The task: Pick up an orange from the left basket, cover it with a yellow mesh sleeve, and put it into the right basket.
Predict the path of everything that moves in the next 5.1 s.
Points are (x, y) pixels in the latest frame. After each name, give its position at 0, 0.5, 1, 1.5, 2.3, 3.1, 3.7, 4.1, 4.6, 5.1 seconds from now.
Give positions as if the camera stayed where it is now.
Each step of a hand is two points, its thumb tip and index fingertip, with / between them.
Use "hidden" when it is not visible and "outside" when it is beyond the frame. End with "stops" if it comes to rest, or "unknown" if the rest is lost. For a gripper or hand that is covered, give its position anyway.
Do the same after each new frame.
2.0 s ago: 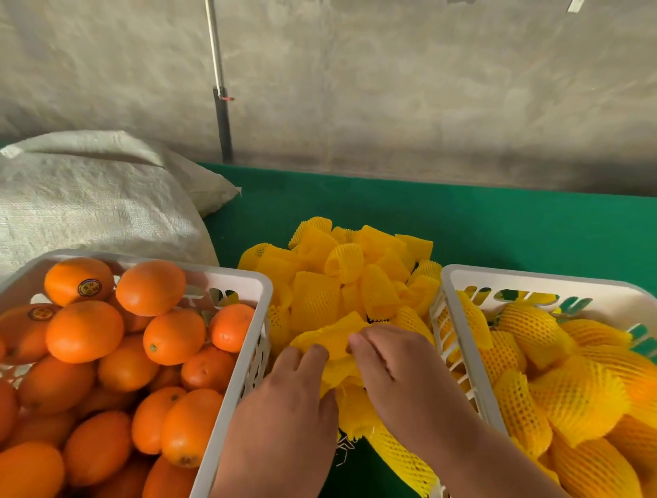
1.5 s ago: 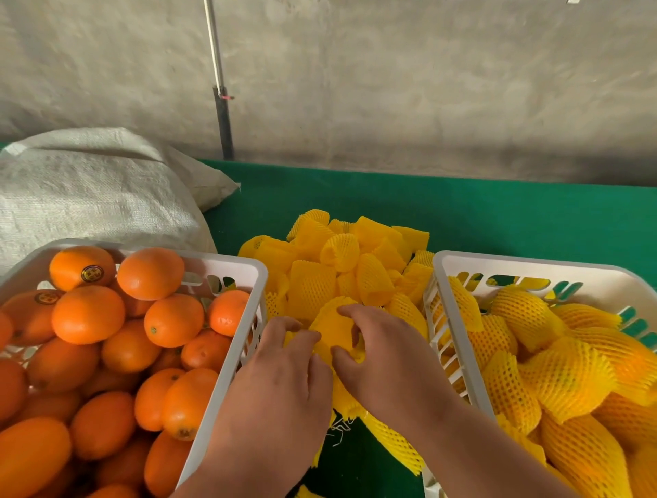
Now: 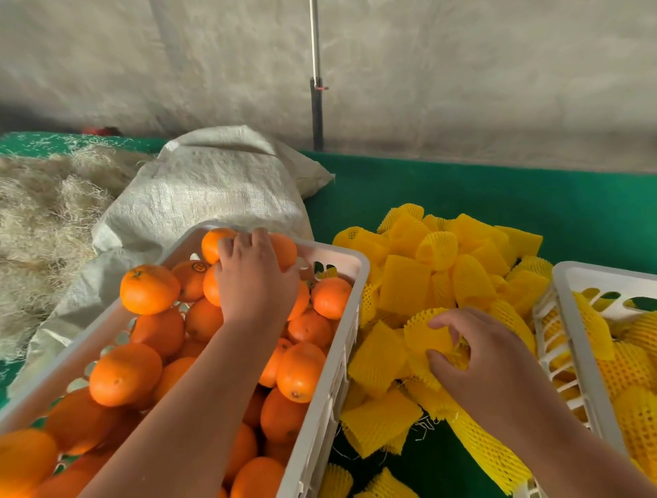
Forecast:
orange with dark sticker: (275, 252) (422, 292) (426, 339) (419, 335) (420, 313) (426, 326) (405, 324) (410, 336) (416, 332) (459, 308)
yellow mesh sleeve: (433, 344) (446, 345) (444, 318) (434, 315) (452, 305) (439, 296) (424, 308) (419, 313) (435, 319) (454, 314)
left hand: (299, 263)/(262, 239) (467, 316)/(424, 264) (461, 353)/(435, 328) (473, 365)/(418, 301) (458, 355)/(414, 292) (457, 370)/(426, 293) (442, 350)/(390, 308) (450, 355)/(415, 316) (435, 355)/(407, 307) (448, 347)/(434, 279)
right hand: (428, 355)/(427, 329) (429, 350)/(429, 327) (423, 355)/(422, 316) (434, 344)/(433, 295) (461, 331)/(462, 268) (459, 307)/(466, 312) (444, 330)/(447, 331) (425, 337)/(431, 338) (420, 334)/(446, 308) (446, 318)/(452, 278)

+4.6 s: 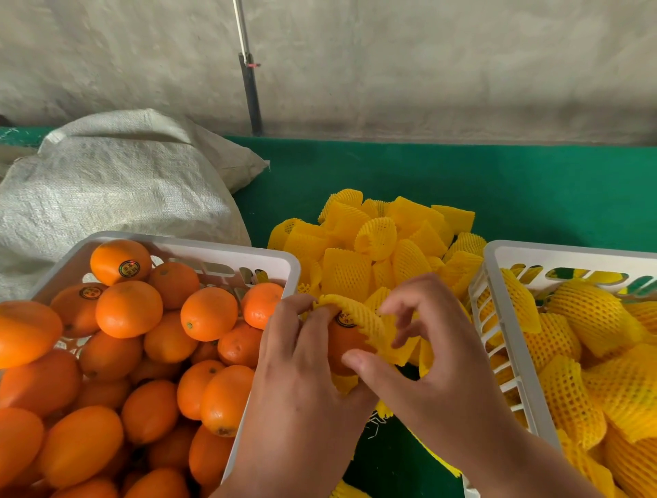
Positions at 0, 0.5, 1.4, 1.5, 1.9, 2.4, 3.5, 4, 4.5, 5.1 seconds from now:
orange with dark sticker: (350, 342) (390, 313) (369, 325) (365, 339) (388, 318) (398, 298) outside outside hidden hidden
yellow mesh sleeve: (368, 327) (386, 320) (367, 338) (365, 339) (388, 321) (397, 299) outside outside hidden hidden
left hand: (371, 366)/(339, 314) (380, 362)/(361, 284) (339, 307)/(348, 305) (328, 303)/(348, 302) (383, 357)/(365, 276) (349, 334)/(349, 322) unknown
right hand: (349, 351)/(377, 315) (376, 329)/(383, 276) (357, 347)/(353, 297) (371, 324)/(353, 307) (419, 280)/(368, 297) (424, 273)/(396, 282) outside outside outside (370, 359)/(369, 333)

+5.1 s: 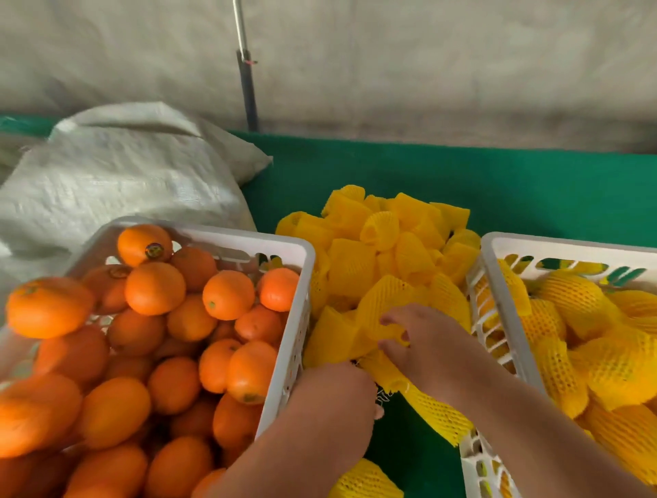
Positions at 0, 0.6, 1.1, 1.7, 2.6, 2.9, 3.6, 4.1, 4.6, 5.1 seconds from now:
plain orange: (155, 287) (155, 287) (159, 285) (191, 261) (371, 321) (371, 356) (371, 393) (369, 393) (378, 402) (378, 407)
yellow mesh sleeve: (387, 305) (387, 305) (387, 305) (387, 305) (387, 305) (382, 304) (373, 316) (374, 322) (368, 331) (378, 329)
left hand: (375, 409)/(354, 397) (360, 348)/(367, 344) (180, 304)/(159, 255) (220, 276)/(185, 234) (412, 345)/(378, 285) (414, 375)/(384, 317) (392, 415)/(372, 363) (388, 415)/(373, 357) (390, 420)/(382, 357) (372, 383)/(377, 360)
right hand: (379, 337)/(377, 315) (378, 351)/(385, 357) (373, 348)/(371, 345) (373, 343)/(368, 335) (380, 345)/(374, 342) (395, 316)/(392, 300) (375, 324)/(377, 316) (378, 326)/(396, 297) (382, 322)/(387, 346) (391, 330)/(371, 309)

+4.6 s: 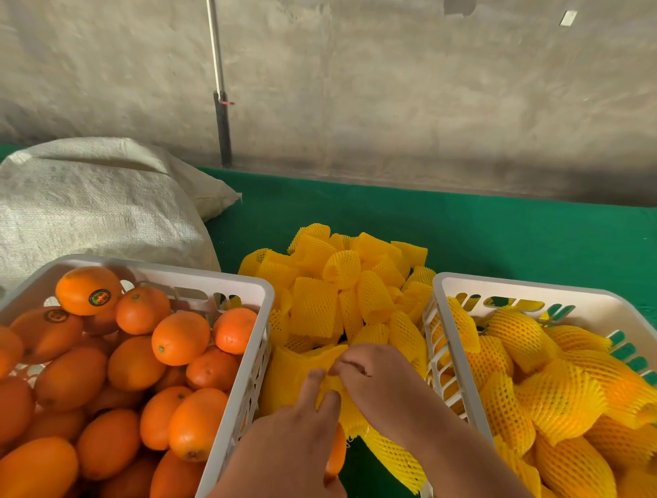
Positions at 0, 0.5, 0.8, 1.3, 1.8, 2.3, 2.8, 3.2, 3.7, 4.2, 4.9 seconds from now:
plain orange: (334, 450) (333, 455) (323, 418) (308, 374) (310, 366) (315, 371) (325, 385) (336, 399) (341, 388) (336, 366) (355, 390)
yellow mesh sleeve: (326, 372) (337, 369) (333, 352) (322, 333) (312, 329) (319, 332) (363, 378) (370, 383) (370, 373) (347, 365) (376, 383)
left hand: (346, 469)/(339, 400) (328, 429)/(334, 403) (356, 435)/(336, 382) (341, 370)/(312, 350) (334, 347)/(313, 341) (343, 367)/(322, 349) (364, 382)/(341, 360) (391, 434)/(345, 359) (367, 411)/(340, 351) (333, 416)/(315, 323) (373, 425)/(345, 346)
right hand: (338, 363)/(343, 388) (347, 371)/(328, 349) (337, 374)/(323, 325) (317, 379)/(310, 319) (320, 379)/(308, 310) (329, 377)/(319, 306) (357, 414)/(353, 324) (379, 386)/(387, 389) (365, 404)/(376, 414) (337, 414)/(343, 431) (383, 357)/(344, 356)

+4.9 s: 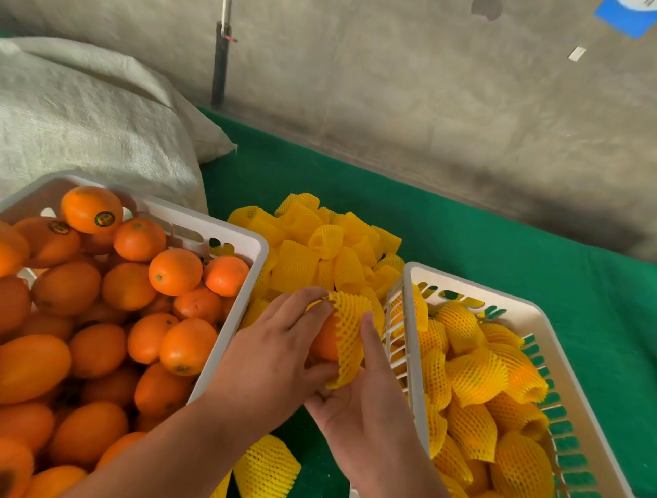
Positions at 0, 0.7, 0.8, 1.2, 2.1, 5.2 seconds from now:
plain orange: (337, 336) (437, 347) (469, 374) (492, 436) (497, 468) (497, 468)
yellow mesh sleeve: (352, 334) (438, 347) (469, 374) (493, 436) (496, 468) (496, 468)
left hand: (341, 365)/(331, 303) (349, 368)/(346, 349) (339, 376)/(336, 369) (294, 406)/(292, 415) (287, 400)/(275, 392) unknown
right hand: (360, 317)/(326, 312) (458, 337)/(440, 330) (477, 364)/(479, 355) (477, 421)/(515, 421) outside unknown

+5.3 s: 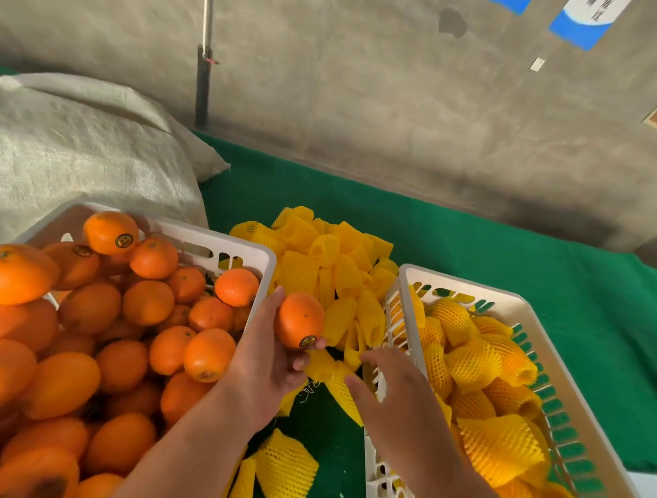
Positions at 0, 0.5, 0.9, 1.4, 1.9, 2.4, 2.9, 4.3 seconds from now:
orange with green stem spot: (300, 320) (304, 322) (324, 339) (323, 358) (304, 361) (311, 339) (317, 336) (338, 335)
yellow mesh sleeve: (339, 320) (337, 316) (352, 331) (353, 327) (338, 334) (343, 329) (341, 314) (352, 329)
left hand: (287, 288)/(313, 313) (278, 292)/(317, 330) (335, 320)/(332, 307) (369, 372)/(356, 320) (354, 355)/(326, 337) (349, 342)/(325, 317) (344, 344)/(324, 305) (353, 356)/(338, 314)
right hand: (341, 374)/(349, 354) (329, 330)/(327, 314) (356, 329)/(348, 328) (363, 337)/(356, 322) (330, 371)/(335, 315) (320, 370)/(343, 306) (323, 370)/(335, 308) (338, 340)/(384, 291)

